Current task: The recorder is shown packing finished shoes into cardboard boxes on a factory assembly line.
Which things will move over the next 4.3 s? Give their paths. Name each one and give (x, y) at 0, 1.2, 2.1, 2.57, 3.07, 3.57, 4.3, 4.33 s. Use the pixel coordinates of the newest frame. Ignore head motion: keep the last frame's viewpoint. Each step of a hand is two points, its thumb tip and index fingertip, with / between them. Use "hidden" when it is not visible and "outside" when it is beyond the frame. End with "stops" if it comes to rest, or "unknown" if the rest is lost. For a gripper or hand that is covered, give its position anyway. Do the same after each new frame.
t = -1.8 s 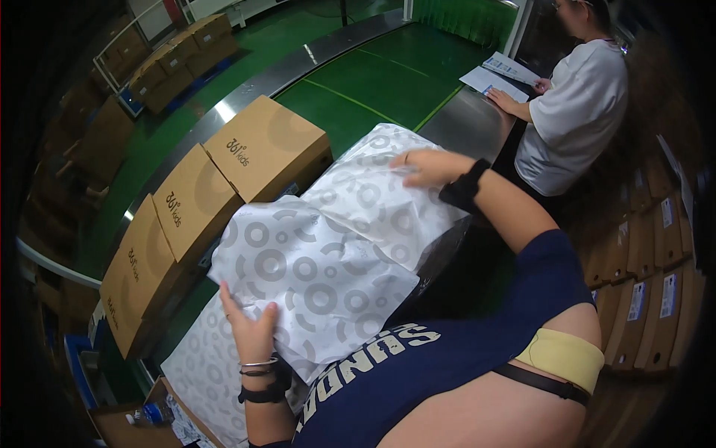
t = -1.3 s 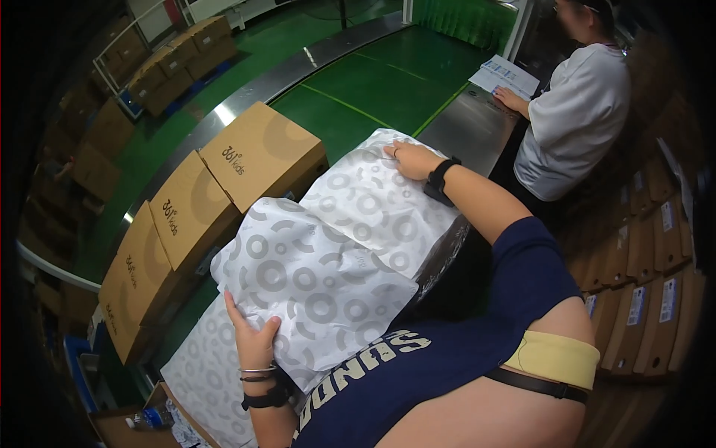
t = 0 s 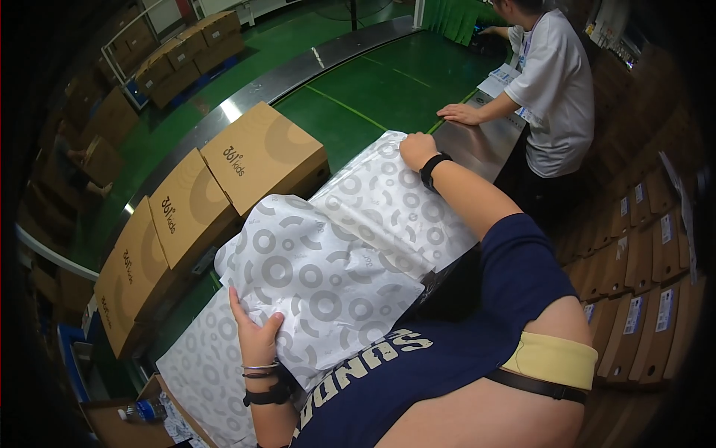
tissue-wrapped pair of shoes: (313, 282) (314, 280) (316, 276) (308, 278) (321, 279) (309, 283) (254, 183) (254, 183)
brown 361 kids shoe box: (264, 157) (255, 161) (253, 127) (252, 166) (270, 165) (264, 164) stops
left hand: (279, 316)/(236, 285) (263, 306)/(225, 285) (263, 301)/(221, 280) (253, 294)/(211, 270) (291, 299)/(255, 256) (296, 329)/(259, 296) (215, 215)/(210, 201) (198, 223)/(193, 212)
right hand: (407, 150)/(408, 152) (298, 190)/(270, 156) (296, 128)/(286, 110) (296, 162)/(278, 148) (357, 124)/(352, 126) (378, 298)/(357, 252) (248, 248)/(225, 222) (242, 301)/(201, 278)

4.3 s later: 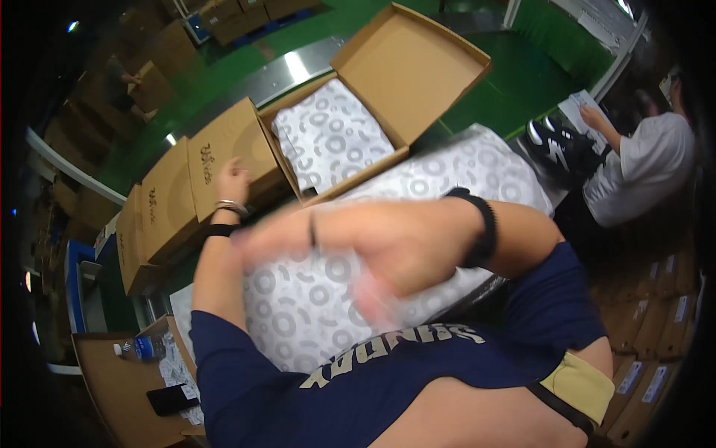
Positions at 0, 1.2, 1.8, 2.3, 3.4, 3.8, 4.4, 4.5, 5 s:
brown 361 kids shoe box: (352, 118) (352, 118) (352, 118) (344, 119) (299, 141) stops
left hand: (249, 168)/(246, 156) (131, 281)/(133, 284) (161, 367)/(163, 370) (261, 172)/(256, 177) (397, 288)/(402, 241) (380, 238)/(371, 195) (342, 213)/(313, 194) (342, 218)/(310, 194) (341, 236)/(313, 209)
right hand: (349, 282)/(283, 240) (367, 278)/(352, 227) (426, 230)/(421, 201) (405, 148)/(405, 122) (486, 200)/(491, 171) (511, 198)/(523, 178) (507, 193)/(527, 169) (506, 194)/(524, 171) (510, 204)/(528, 180)

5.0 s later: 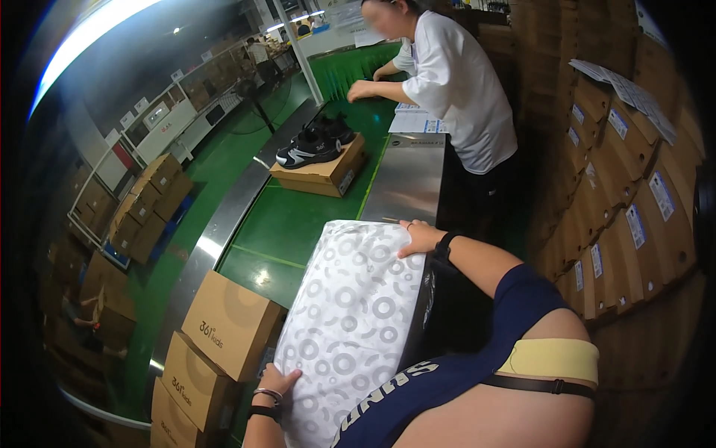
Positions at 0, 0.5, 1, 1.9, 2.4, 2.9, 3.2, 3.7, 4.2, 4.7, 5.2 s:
brown 361 kids shoe box: (321, 171) (315, 170) (317, 174) (270, 244) stops
black and silver sneaker: (308, 151) (297, 148) (299, 150) (235, 221) (260, 294) (263, 404) outside outside hidden hidden hidden
black and silver sneaker: (328, 133) (320, 133) (325, 137) (275, 210) (275, 210) (275, 210) (275, 210) (275, 210) (275, 210) (268, 236) (312, 383)
patterned tissue paper sheet: (347, 342) (347, 342) (347, 342) (347, 342) (347, 342) (347, 342) (320, 430) (244, 421) (337, 368) (327, 371) (341, 402)
left hand: (300, 376)/(271, 370) (305, 391)/(276, 377) (311, 399)/(280, 384) (309, 375)/(272, 349) (304, 350)/(295, 336) (300, 439)/(289, 435) outside outside/(260, 437) (319, 425)/(297, 397) (326, 421)/(306, 394) (302, 410)/(276, 384)
right hand: (398, 256)/(401, 222) (327, 182)/(346, 174) (321, 187)/(344, 173) (263, 230)/(255, 221) (284, 273)/(264, 241) (271, 350)/(269, 338) (271, 389)/(265, 372) (232, 424)/(210, 397) (322, 316)/(314, 299) (264, 234)/(265, 221) (360, 409)/(353, 406)

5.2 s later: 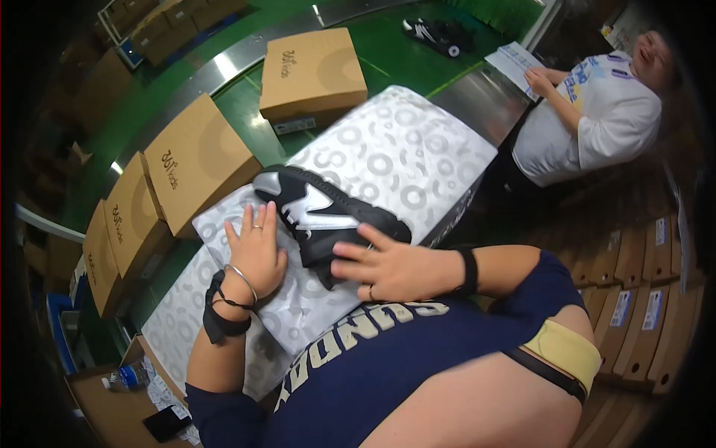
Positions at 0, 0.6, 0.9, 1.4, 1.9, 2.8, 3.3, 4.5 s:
brown 361 kids shoe box: (313, 81) (313, 81) (313, 81) (300, 85) (271, 90) (273, 99) stops
black and silver sneaker: (330, 218) (329, 236) hidden hidden hidden hidden hidden hidden
patterned tissue paper sheet: (313, 263) (326, 265) (291, 251) (290, 251) (295, 245) (283, 220) (256, 120) (256, 119)
left hand: (279, 253)/(267, 207) (267, 247)/(249, 193) (201, 222)/(190, 200) (206, 214)/(177, 197) (279, 268)/(249, 233) (267, 268)/(227, 236) (214, 164)/(200, 148) (166, 401)/(169, 402)
right hand: (371, 276)/(363, 269) (426, 161)/(429, 151) (351, 384)/(346, 369) (317, 119)/(296, 84) (306, 97)/(295, 68) (362, 240)/(333, 196) (292, 140)/(288, 115) (319, 150)/(317, 145)

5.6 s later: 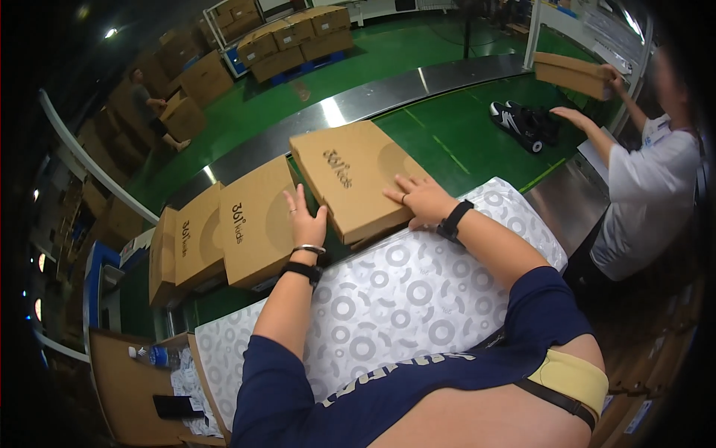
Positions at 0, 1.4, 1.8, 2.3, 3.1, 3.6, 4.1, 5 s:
brown 361 kids shoe box: (358, 181) (336, 189) stops
brown 361 kids shoe box: (573, 76) (573, 76) (573, 76) (573, 76) (488, 125) (452, 135) (424, 151) (424, 151)
black and silver sneaker: (516, 127) (516, 127) (516, 127) (516, 127) (489, 102) (448, 116) (458, 129) (371, 318)
black and silver sneaker: (538, 121) (538, 121) (538, 121) (538, 121) (510, 93) (477, 109) (463, 115) (463, 115)
patterned tissue paper sheet: (392, 302) (392, 302) (392, 302) (392, 302) (392, 302) (392, 302) (392, 302) (321, 348)
left hand: (325, 202)/(308, 185) (182, 260)/(178, 276) (210, 233)/(205, 229) (385, 259)/(358, 246) (389, 274)/(357, 252) (394, 275)/(358, 257) (403, 270)/(372, 242) (251, 397)/(230, 398)
right hand: (412, 223)/(387, 188) (481, 322)/(494, 300) (478, 321)/(490, 300) (528, 262)/(541, 252) (499, 140)/(509, 146) (433, 169)/(455, 159) (457, 128)/(457, 115) (368, 262)/(362, 247)

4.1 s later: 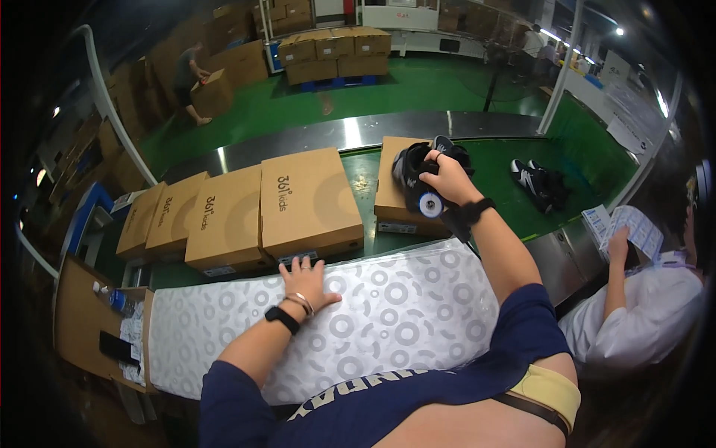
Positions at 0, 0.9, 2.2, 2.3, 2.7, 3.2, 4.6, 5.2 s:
brown 361 kids shoe box: (408, 190) (408, 190) (408, 190) (408, 190) (408, 190) (408, 190) (408, 190) (381, 191)
black and silver sneaker: (417, 179) (288, 330) hidden hidden hidden hidden hidden hidden
black and silver sneaker: (453, 157) (453, 157) (453, 157) (427, 170) (403, 192) (358, 323) (339, 333) hidden
patterned tissue paper sheet: (330, 325) (257, 345) (329, 325) (341, 316) (331, 313) (303, 317) (301, 323) (330, 321)
left hand: (338, 299)/(318, 265) (181, 367)/(163, 362) (344, 340)/(371, 299) (363, 339)/(390, 294) (369, 332)/(393, 295) (319, 399)/(345, 384) (297, 355)/(301, 319) (280, 308)/(274, 273)
right hand: (421, 178)/(424, 165) (302, 281)/(303, 267) (401, 219)/(423, 198) (425, 189)/(463, 171) (414, 198)/(417, 178) (360, 373)/(355, 365) (443, 330)/(439, 324) (390, 233)/(396, 208)

